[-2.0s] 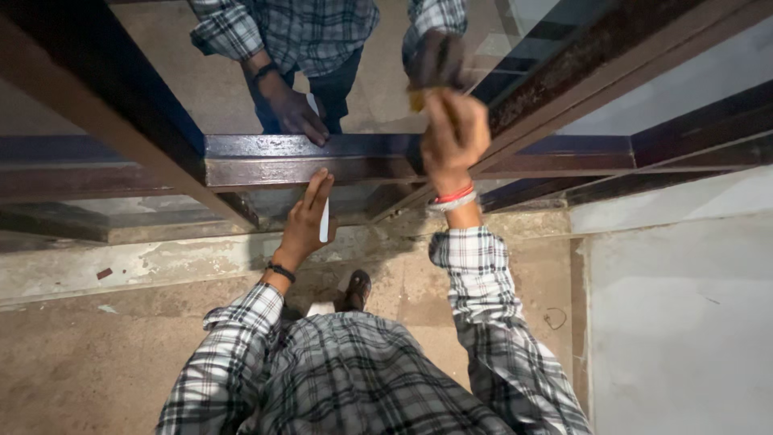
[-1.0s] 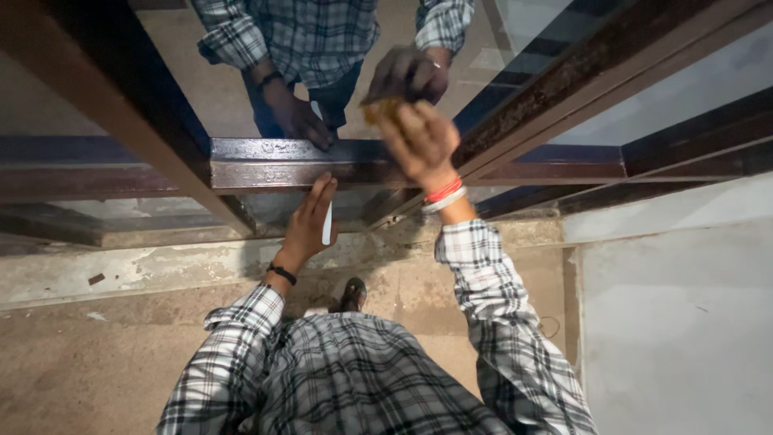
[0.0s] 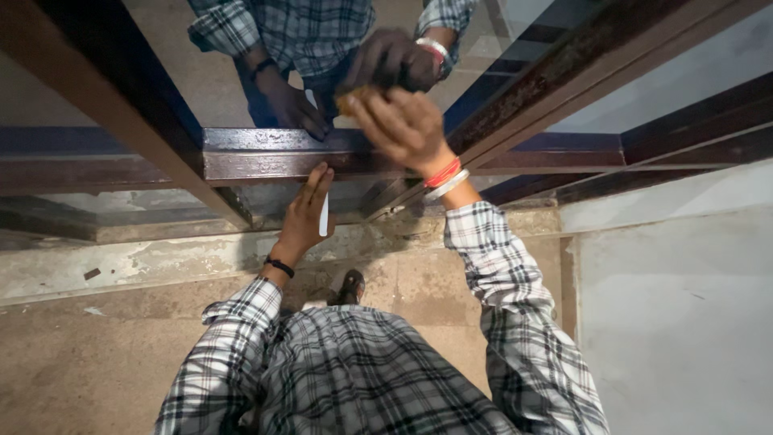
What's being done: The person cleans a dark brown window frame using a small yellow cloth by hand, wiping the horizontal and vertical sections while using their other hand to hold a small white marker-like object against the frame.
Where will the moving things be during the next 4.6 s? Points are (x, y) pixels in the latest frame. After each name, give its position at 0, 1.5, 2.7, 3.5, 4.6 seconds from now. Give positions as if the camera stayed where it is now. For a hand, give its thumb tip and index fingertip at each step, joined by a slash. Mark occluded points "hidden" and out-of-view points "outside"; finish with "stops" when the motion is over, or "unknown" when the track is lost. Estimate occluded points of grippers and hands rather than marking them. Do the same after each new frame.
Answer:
small yellow cloth: (356, 101) (364, 3) (332, 12) (429, 5) (464, 11)
right hand: (355, 108)/(351, 95) (369, 2)/outside (369, 21)/(355, 11) (446, 17)/outside outside

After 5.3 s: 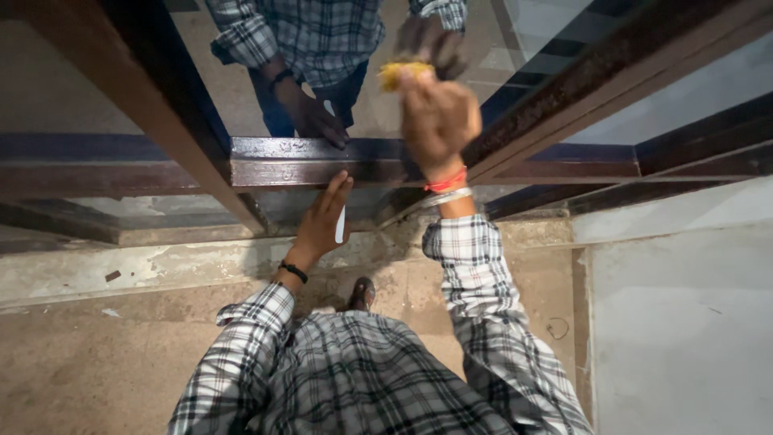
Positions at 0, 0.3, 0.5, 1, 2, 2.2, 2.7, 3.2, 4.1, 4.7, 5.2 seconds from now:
small yellow cloth: (405, 76) (507, 28) (439, 34) (375, 124) (365, 145) (392, 140) (435, 99) (369, 159) (313, 148) (333, 29) (322, 149)
right hand: (403, 88)/(406, 77) (506, 39)/(527, 22) (436, 60)/(450, 42) (387, 138)/(372, 119) (367, 165)/(352, 144) (401, 156)/(387, 140) (430, 110)/(441, 101) (379, 178)/(360, 159) (321, 165)/(303, 150) (348, 38)/(322, 19) (332, 166)/(314, 152)

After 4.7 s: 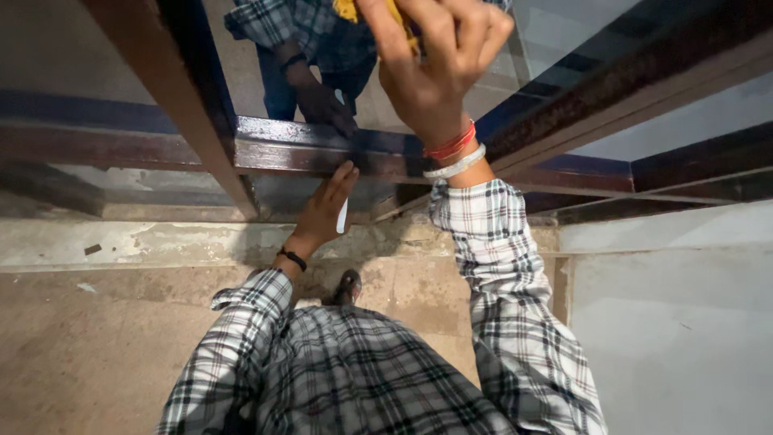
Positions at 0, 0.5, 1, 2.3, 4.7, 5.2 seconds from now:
small yellow cloth: (368, 12) (331, 137) (359, 59) outside (222, 4) (241, 6)
white spray bottle with yellow nozzle: (342, 217) (339, 218) (341, 215) (297, 209) (266, 214) (265, 213)
left hand: (345, 210)/(354, 169) (346, 212)/(349, 175) (345, 206)/(355, 169) (302, 208)/(286, 158) (270, 211)/(248, 167) (275, 213)/(239, 166)
right hand: (380, 23)/(361, 1) (339, 155)/(323, 138) (361, 77)/(354, 57) outside outside outside

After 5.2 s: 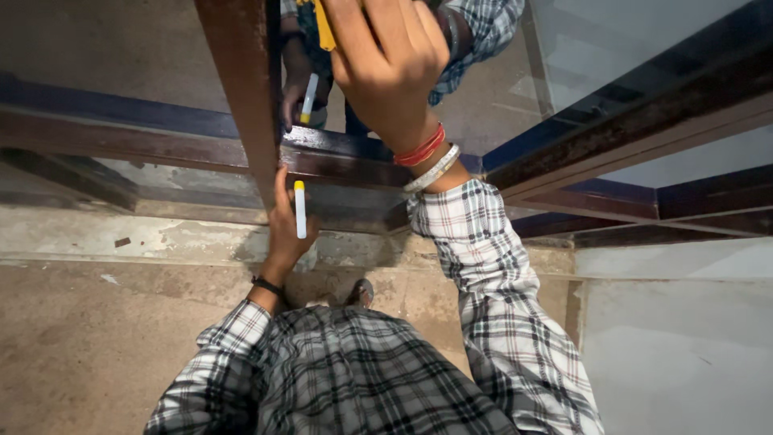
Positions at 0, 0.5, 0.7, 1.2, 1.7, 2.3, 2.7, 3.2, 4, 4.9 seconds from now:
small yellow cloth: (324, 24) (298, 37) (291, 41) (288, 50) outside (293, 108) (348, 7) (288, 96) (438, 9) (348, 104)
left hand: (309, 215)/(281, 168) (298, 211)/(285, 166) (296, 213)/(283, 165) (291, 212)/(282, 165) (299, 211)/(284, 164) stops

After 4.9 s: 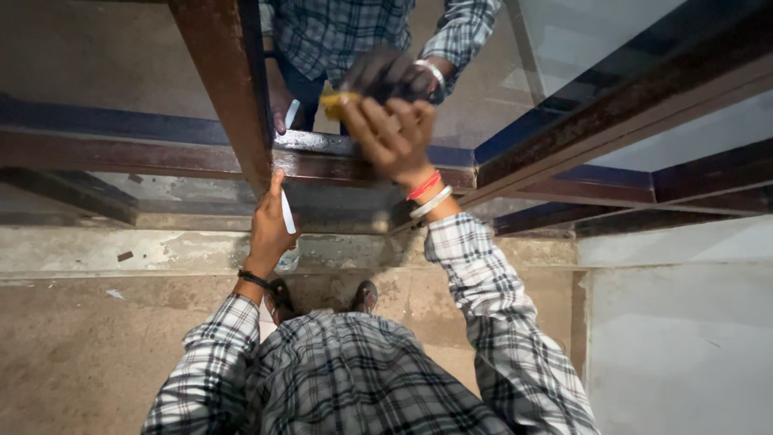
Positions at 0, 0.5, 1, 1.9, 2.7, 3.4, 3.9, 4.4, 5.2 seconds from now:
small yellow cloth: (338, 104) (470, 19) (332, 141) (318, 57) (283, 35) (279, 147) (290, 58) (306, 81) (327, 110)
right hand: (342, 117)/(345, 99) (471, 9)/outside (347, 157)/(339, 137) (319, 72)/(331, 54) (320, 52)/(306, 18) (292, 162)/(281, 143) (317, 76)/(304, 52) outside (352, 125)/(341, 104)

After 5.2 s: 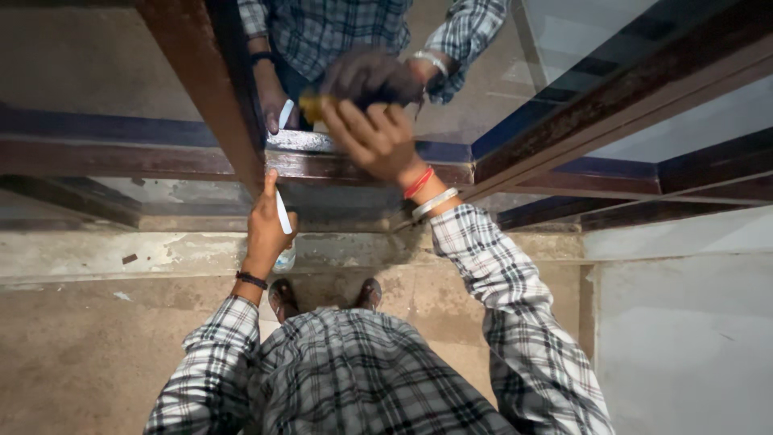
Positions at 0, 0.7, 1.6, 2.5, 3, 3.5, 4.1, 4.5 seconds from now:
small yellow cloth: (313, 109) (330, 16) (366, 68) (358, 172) (316, 169) (268, 130) (259, 113) (266, 154)
white spray bottle with yellow nozzle: (284, 220) (284, 218) (284, 219) (286, 220) (286, 219) (283, 229) (276, 216) (258, 221)
left hand: (288, 214)/(268, 168) (289, 213)/(269, 168) (289, 213)/(268, 168) (289, 212)/(267, 168) (291, 211)/(268, 168) (297, 225)/(283, 190) (286, 208)/(274, 170) (270, 218)/(237, 181)
right hand: (339, 123)/(326, 102) (351, 25)/outside (372, 86)/(379, 70) (372, 183)/(359, 164) (330, 178)/(323, 158) (262, 132)/(263, 112) (263, 122)/(263, 101) (272, 161)/(271, 146)

